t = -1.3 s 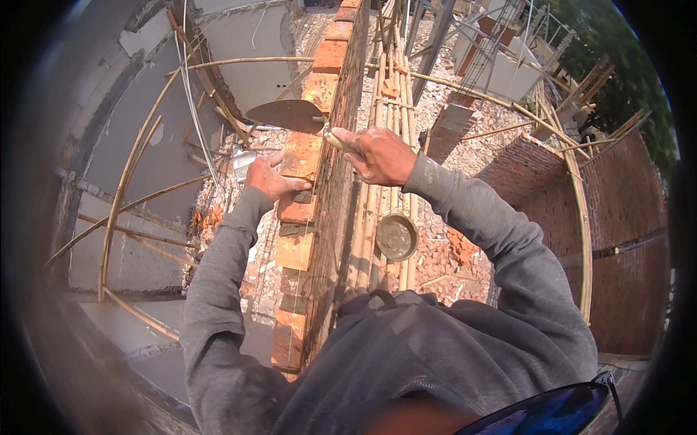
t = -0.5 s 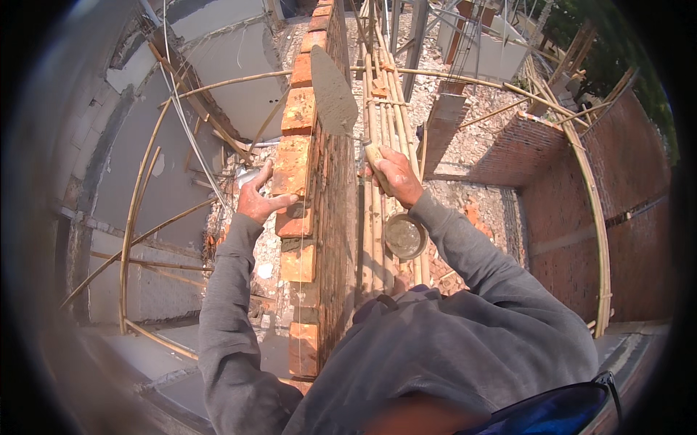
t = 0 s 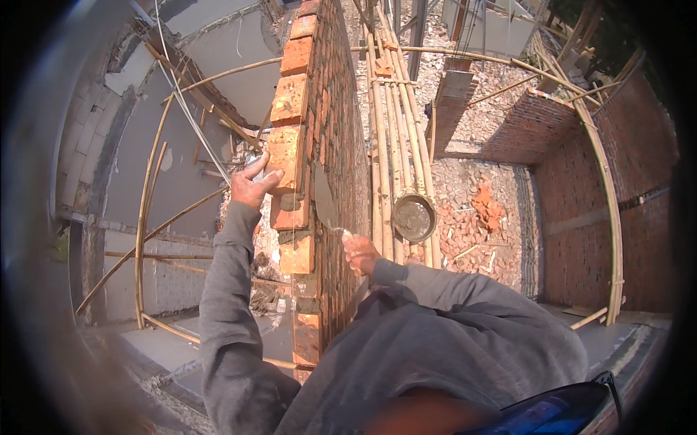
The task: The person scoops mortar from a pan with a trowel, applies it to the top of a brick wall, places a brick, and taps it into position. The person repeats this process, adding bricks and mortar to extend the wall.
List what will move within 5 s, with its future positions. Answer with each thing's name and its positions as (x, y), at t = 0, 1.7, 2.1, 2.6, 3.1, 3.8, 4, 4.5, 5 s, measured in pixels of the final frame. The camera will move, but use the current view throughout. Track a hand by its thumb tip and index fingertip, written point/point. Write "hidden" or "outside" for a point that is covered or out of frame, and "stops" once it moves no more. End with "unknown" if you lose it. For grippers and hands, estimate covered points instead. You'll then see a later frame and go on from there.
steel trowel with wooden handle: (326, 202) (270, 170) (251, 158) (417, 137) (449, 193) (386, 214) (397, 219) (435, 230) (418, 225)
left hand: (279, 174)/(267, 155) outside outside outside outside outside (313, 383)/(312, 379) (373, 274)/(370, 267) (378, 287)/(373, 286)
right hand: (343, 236)/(347, 251) (265, 125)/(254, 111) (260, 103)/(258, 96) (448, 152)/(451, 143) (443, 213)/(443, 215) (393, 225)/(396, 226) (403, 224)/(405, 226) (445, 249)/(444, 249) (423, 234)/(425, 228)

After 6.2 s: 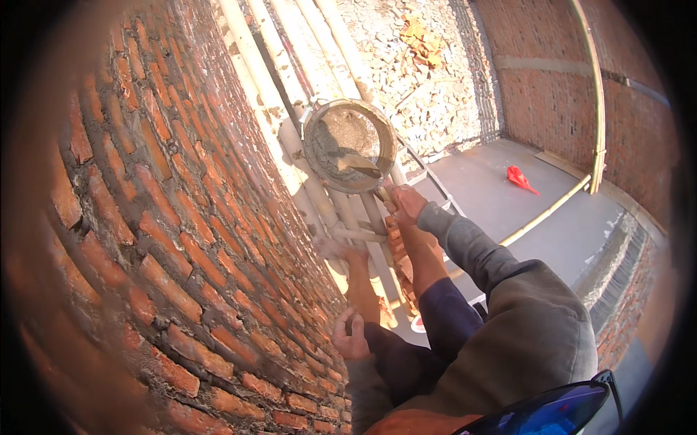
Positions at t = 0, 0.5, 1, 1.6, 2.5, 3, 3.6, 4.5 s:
steel trowel with wooden handle: (359, 169) (351, 165) (368, 162) (365, 355) outside (293, 427) (300, 418) outside
left hand: (355, 316)/(353, 308) (354, 317)/(352, 310) (352, 327)/(349, 318) (337, 377)/(328, 368) (297, 428)/(291, 429) (311, 434)/(296, 427) outside outside
right hand: (385, 201)/(387, 191) (367, 189)/(375, 187) (404, 188)/(409, 179) (483, 337)/(474, 302) outside (329, 424)/(310, 422) (398, 430)/(365, 410) outside

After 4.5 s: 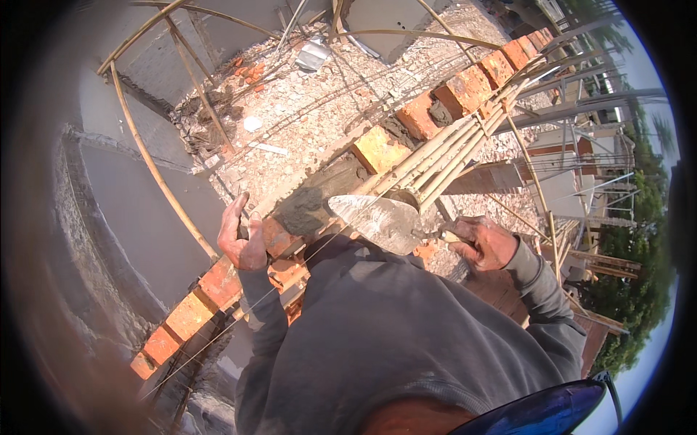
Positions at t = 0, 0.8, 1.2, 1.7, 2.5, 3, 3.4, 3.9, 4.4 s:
steel trowel with wooden handle: (383, 223) (358, 211) (300, 245) (374, 216) (388, 212) (375, 219) (349, 211) (341, 237) (324, 208)
left hand: (253, 217)/(242, 196) (253, 229)/(241, 209) (249, 265)/(232, 250) (300, 224)/(293, 213) (293, 212)/(288, 206) (214, 215)/(188, 202) (244, 323)/(226, 327) (319, 363)/(311, 366) (303, 334)/(292, 337)
right hand: (455, 248)/(450, 229) (410, 246)/(403, 234) (371, 264)/(361, 249) (416, 246)/(422, 257) (429, 244)/(435, 256) (427, 244)/(424, 236) (371, 238)/(371, 232) (364, 248)/(359, 240) (361, 220)/(358, 215)

